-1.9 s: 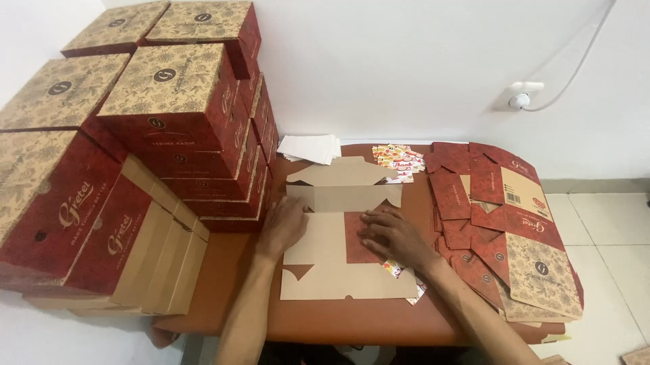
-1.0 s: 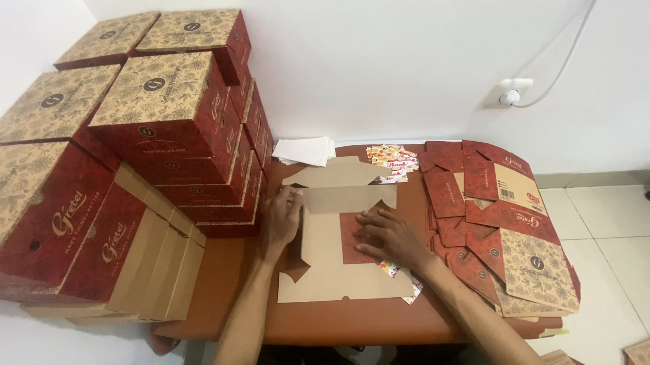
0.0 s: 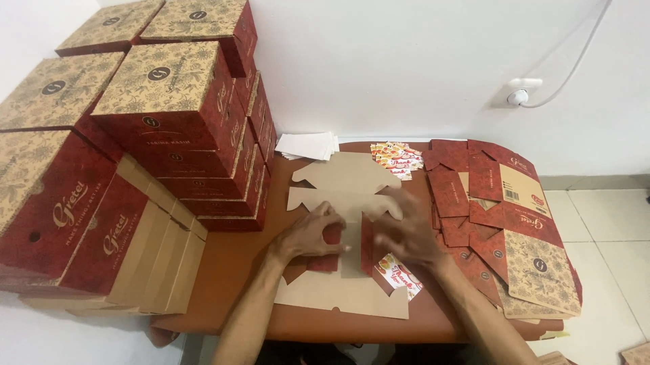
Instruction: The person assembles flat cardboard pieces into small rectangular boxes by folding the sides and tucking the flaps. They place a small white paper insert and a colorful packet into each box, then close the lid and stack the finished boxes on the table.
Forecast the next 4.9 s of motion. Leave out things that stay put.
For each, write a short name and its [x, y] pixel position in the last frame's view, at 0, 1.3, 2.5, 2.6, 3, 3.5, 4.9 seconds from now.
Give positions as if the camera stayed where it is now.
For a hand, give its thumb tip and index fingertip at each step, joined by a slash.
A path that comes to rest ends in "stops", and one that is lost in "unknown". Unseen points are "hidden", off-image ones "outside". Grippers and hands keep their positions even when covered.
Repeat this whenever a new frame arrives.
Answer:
red and tan folding cardboard box: [345, 235] [348, 232] [348, 235] [347, 239] [347, 242] [348, 235] [344, 255]
left hand: [346, 255]/[343, 229] [345, 270]/[343, 264] [352, 300]/[350, 286] [352, 325]/[350, 308] [308, 326]/[275, 307] [344, 336]/[343, 312] [340, 347]/[343, 332]
right hand: [372, 240]/[369, 218] [374, 284]/[377, 257] [376, 297]/[379, 293] [386, 314]/[379, 313] [396, 321]/[409, 303] [360, 329]/[356, 311] [383, 230]/[397, 215]

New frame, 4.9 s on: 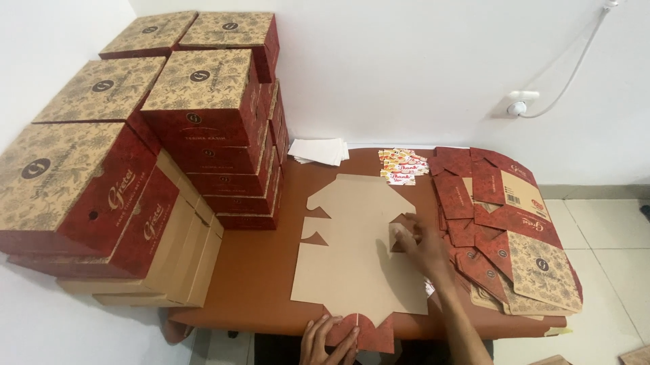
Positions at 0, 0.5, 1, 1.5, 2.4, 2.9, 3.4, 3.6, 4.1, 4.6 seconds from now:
red and tan folding cardboard box: [357, 253] [362, 261] [397, 236] [403, 247] [402, 246] stops
left hand: [354, 342]/[357, 327] [355, 347]/[356, 329] [326, 301]/[338, 278] [329, 287]/[331, 246] [327, 285]/[329, 281] [345, 265]/[343, 259] [354, 261]/[352, 258] [356, 263]/[354, 263] [364, 268]/[358, 259] [365, 269]/[363, 266]
right hand: [395, 229]/[407, 216] [414, 235]/[403, 207] [441, 241]/[449, 212] [433, 323]/[435, 275] [387, 306]/[377, 277] [380, 247]/[375, 250] [376, 257]/[375, 259] [374, 259]/[377, 258] [370, 268]/[368, 264] [427, 307]/[419, 281]

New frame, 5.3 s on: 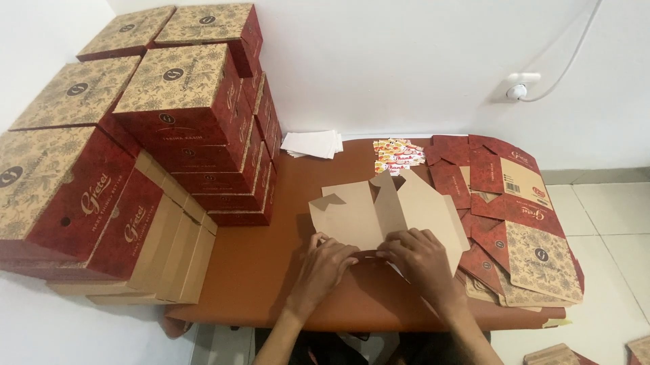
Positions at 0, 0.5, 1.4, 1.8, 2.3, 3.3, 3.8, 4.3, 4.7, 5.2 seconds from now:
red and tan folding cardboard box: [384, 225] [379, 224] [378, 225] [378, 224] [378, 224] [352, 224] [351, 244] [362, 242] [364, 236] [360, 235]
left hand: [356, 260]/[358, 252] [355, 260]/[356, 255] [355, 260]/[356, 257] [356, 259]/[357, 256] [356, 260]/[356, 258] [369, 273]/[357, 252] [305, 275]/[339, 257] [350, 311]/[346, 271] [359, 276]/[354, 278] [361, 255]/[367, 226]
right hand: [378, 253]/[383, 250] [381, 253]/[375, 247] [373, 256]/[373, 256] [375, 256]/[367, 256] [370, 258]/[373, 258] [360, 261]/[364, 259] [396, 220]/[384, 220] [403, 284]/[403, 293] [403, 294]/[411, 289] [392, 253]/[405, 250]

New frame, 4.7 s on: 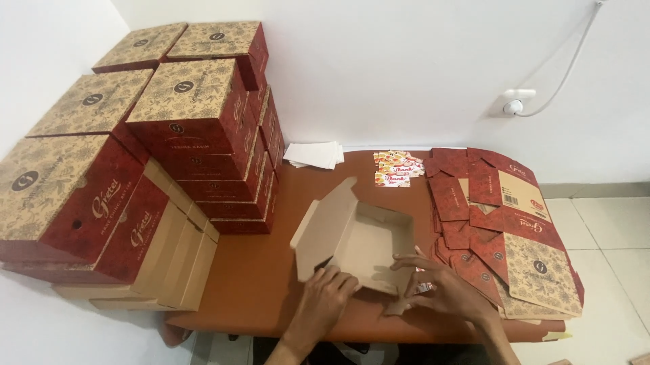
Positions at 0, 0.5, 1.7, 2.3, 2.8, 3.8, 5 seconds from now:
left hand: [358, 286]/[353, 288] [360, 265]/[367, 236] [333, 297]/[339, 294] [349, 265]/[344, 267] [357, 273]/[360, 260] [308, 262]/[335, 252] [309, 226]/[311, 214]
right hand: [402, 305]/[410, 300] [392, 264]/[404, 261] [377, 276]/[378, 266] [379, 274]/[376, 265] [375, 273]/[374, 266] [394, 243]/[389, 231] [403, 226]/[403, 197]

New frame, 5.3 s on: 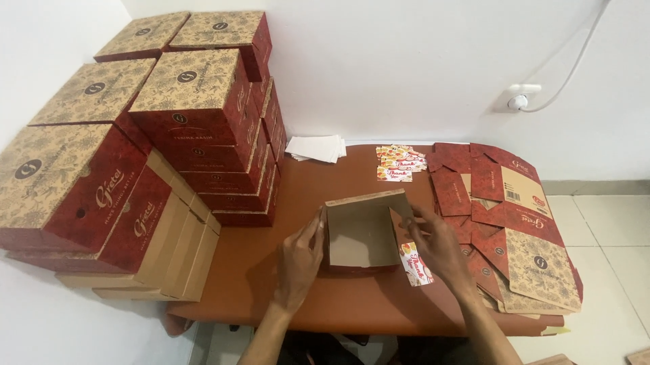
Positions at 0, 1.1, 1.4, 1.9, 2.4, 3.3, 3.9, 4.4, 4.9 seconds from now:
thank-you card with white back: [415, 265] [414, 266] [427, 215] [370, 266] stops
colorful thank-you card: [394, 174] [394, 174] [394, 174] [394, 174] [394, 174] [406, 141] [380, 255] stops
left hand: [322, 225]/[325, 210] [306, 193]/[306, 178] [313, 199]/[314, 191] [316, 206]/[321, 196] [318, 208]/[324, 203] [317, 208]/[322, 202] [316, 210]/[321, 203] [315, 207]/[321, 198] [318, 207]/[324, 196]
right hand: [406, 228]/[406, 208] [417, 266]/[403, 237] [436, 227]/[439, 221] [424, 167]/[426, 165] [402, 174]/[398, 153] [415, 143]/[415, 138] [379, 242]/[376, 235] [393, 198]/[394, 193] [382, 253]/[378, 247]

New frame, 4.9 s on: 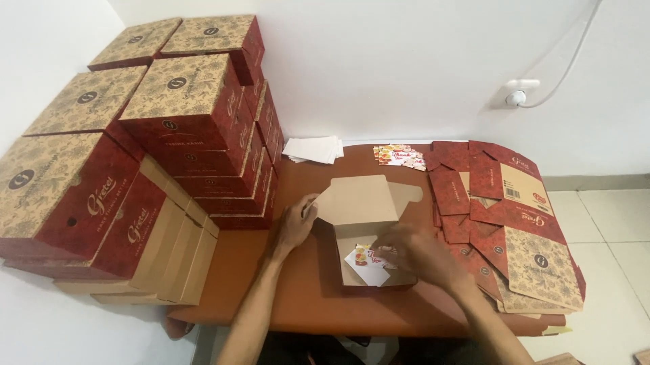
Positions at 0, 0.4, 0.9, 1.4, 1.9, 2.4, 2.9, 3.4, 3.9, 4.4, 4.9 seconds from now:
red and tan folding cardboard box: [370, 236] [370, 233] [369, 245] [369, 248] [358, 242] [359, 242] [352, 247] [231, 266] [225, 255] stops
flat red and tan box blank: [512, 223] [512, 223] [512, 223] [512, 223] [512, 223] [512, 223] [512, 223] [512, 223] [512, 223] [507, 222] [495, 222]
left hand: [314, 209]/[320, 197] [311, 201]/[317, 188] [333, 250]/[329, 218] [331, 268]/[335, 232] [347, 268]/[354, 251] [351, 277]/[355, 257] [346, 281]/[352, 265] [270, 291]/[250, 281] [252, 284]/[243, 267] [272, 294]/[245, 278] [308, 296]/[300, 277]
right hand: [378, 254]/[374, 248] [413, 212]/[419, 186] [405, 251]/[410, 227] [401, 260]/[407, 239] [386, 264]/[376, 250] [384, 270]/[374, 254] [381, 273]/[370, 255] [384, 257]/[362, 249] [465, 249]/[482, 223] [460, 233]/[494, 216] [488, 238]/[489, 207]

